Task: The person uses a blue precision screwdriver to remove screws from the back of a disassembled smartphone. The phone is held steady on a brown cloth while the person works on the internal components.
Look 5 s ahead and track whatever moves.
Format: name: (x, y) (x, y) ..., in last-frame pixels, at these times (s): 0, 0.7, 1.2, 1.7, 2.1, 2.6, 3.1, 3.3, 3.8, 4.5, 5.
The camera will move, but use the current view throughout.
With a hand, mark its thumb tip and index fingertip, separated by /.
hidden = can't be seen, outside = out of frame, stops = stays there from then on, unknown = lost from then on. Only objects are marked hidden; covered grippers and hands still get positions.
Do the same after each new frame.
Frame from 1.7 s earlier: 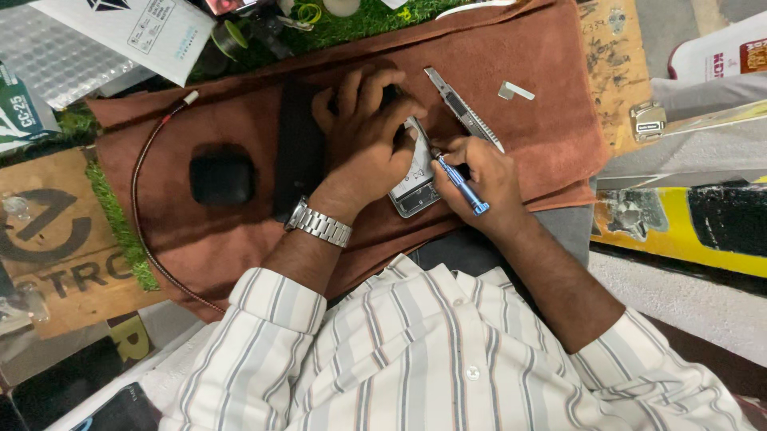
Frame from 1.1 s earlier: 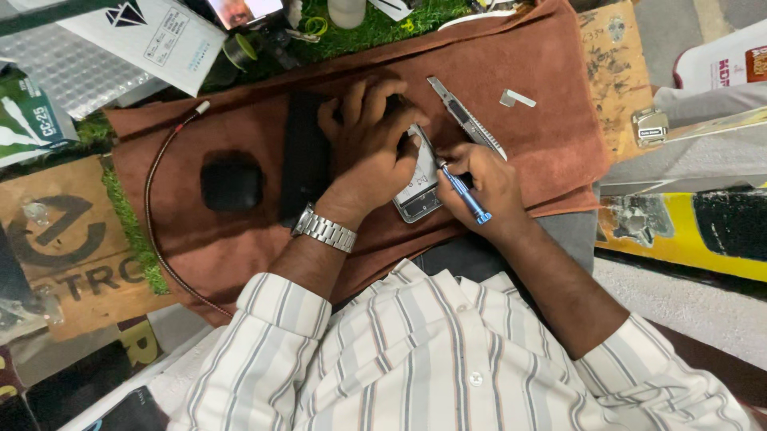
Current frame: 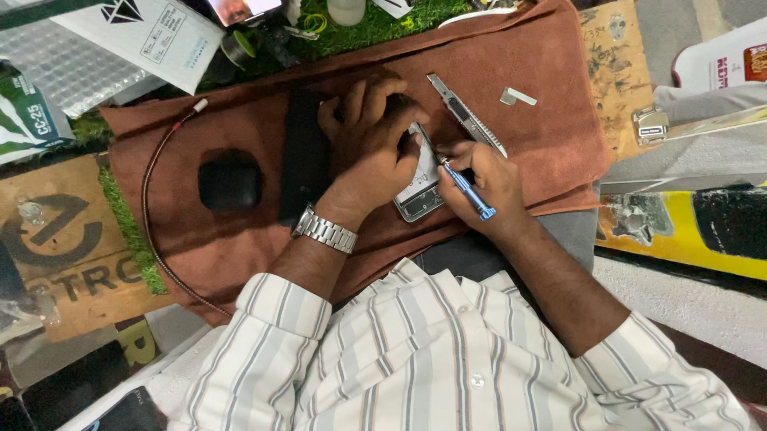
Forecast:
opened smartphone: (415, 176) (415, 173) (413, 173) (415, 167) (414, 165) (413, 158) (409, 156) stops
left hand: (412, 142)/(420, 127) (414, 142)/(422, 124) (413, 143)/(417, 114) (412, 141)/(413, 109) (411, 144)/(408, 97) (421, 157)/(412, 91) (421, 163)/(408, 81) (421, 164)/(413, 90) (421, 165)/(412, 113) stops

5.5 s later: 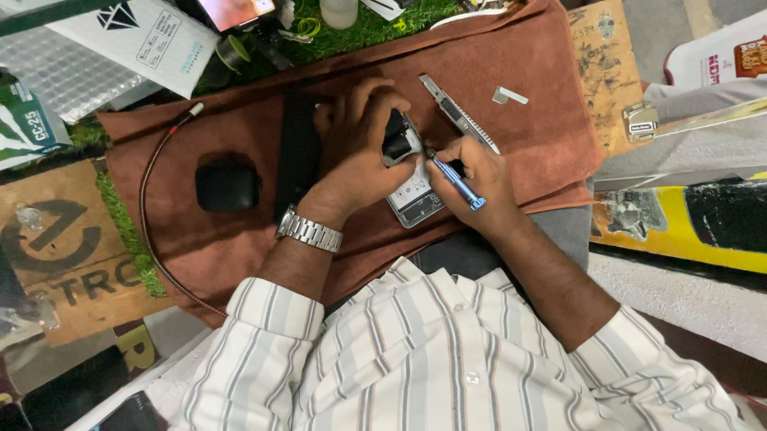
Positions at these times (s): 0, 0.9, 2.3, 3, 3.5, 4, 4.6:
blue precision screwdriver: (455, 181) (461, 182) (466, 181) (472, 179) (455, 193) (461, 185) (461, 181)
left hand: (415, 165)/(404, 107) (416, 168)/(411, 105) (412, 166)/(412, 105) (412, 159)/(410, 154) (408, 160)/(408, 148) (409, 164)/(404, 123) (408, 164)/(406, 124)
right hand: (429, 165)/(443, 157) (432, 166)/(447, 160) (435, 164)/(449, 159) (439, 177)/(455, 162) (431, 177)/(449, 170) (435, 173)/(452, 166) (433, 166)/(454, 161)

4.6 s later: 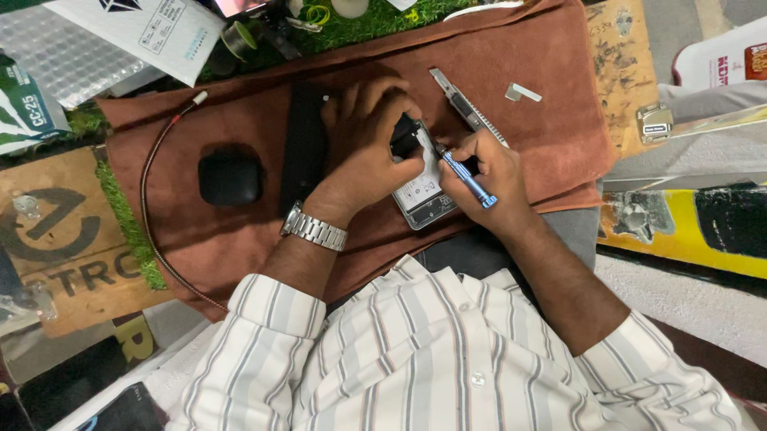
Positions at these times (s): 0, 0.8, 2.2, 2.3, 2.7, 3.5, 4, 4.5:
left hand: (415, 160)/(415, 119) (419, 156)/(421, 124) (416, 157)/(420, 138) (415, 159)/(422, 138) (418, 153)/(421, 134) (423, 160)/(411, 94) stops

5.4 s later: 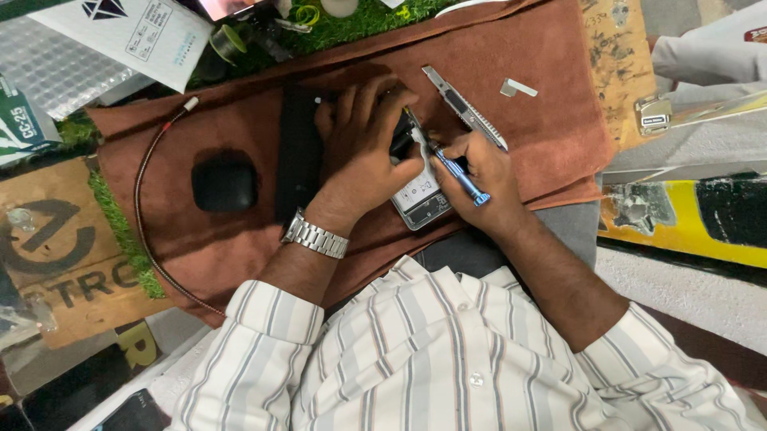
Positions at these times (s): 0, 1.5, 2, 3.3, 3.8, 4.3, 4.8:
blue precision screwdriver: (461, 177) (488, 158) (459, 185) (486, 199) (485, 200) (485, 202) (476, 204)
opened smartphone: (409, 159) (388, 162) (394, 160) (400, 157) stops
silver utility knife: (464, 108) (448, 111) (463, 115) stops
left hand: (417, 158)/(412, 99) (401, 122)/(400, 117) (379, 120)/(382, 110) (422, 178)/(397, 132) stops
right hand: (434, 163)/(450, 154) (462, 135)/(480, 133) (428, 170)/(444, 161) (452, 189)/(469, 179) (455, 188)/(469, 180) (454, 190)/(468, 180) (444, 184)/(465, 181)

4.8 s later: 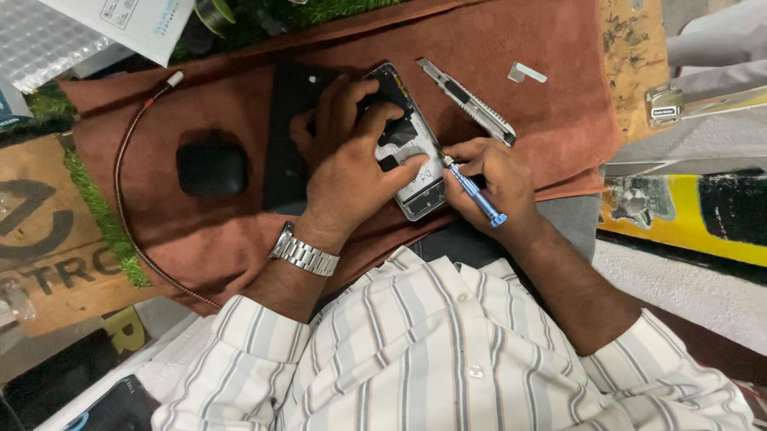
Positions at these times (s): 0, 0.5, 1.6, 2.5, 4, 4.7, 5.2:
blue precision screwdriver: (476, 194) (475, 197) (499, 191) (487, 196) (485, 189) (478, 193) (479, 194)
opened smartphone: (400, 142) (400, 143) (399, 140) (421, 188) stops
left hand: (423, 166)/(398, 118) (423, 165)/(398, 117) (420, 148)/(367, 66) (413, 151)/(408, 112) stops
right hand: (443, 173)/(466, 170) (445, 174)/(465, 173) (489, 172)/(469, 151) (457, 187)/(474, 175) (454, 174)/(473, 168) (447, 177)/(469, 171) (446, 174)/(467, 170)

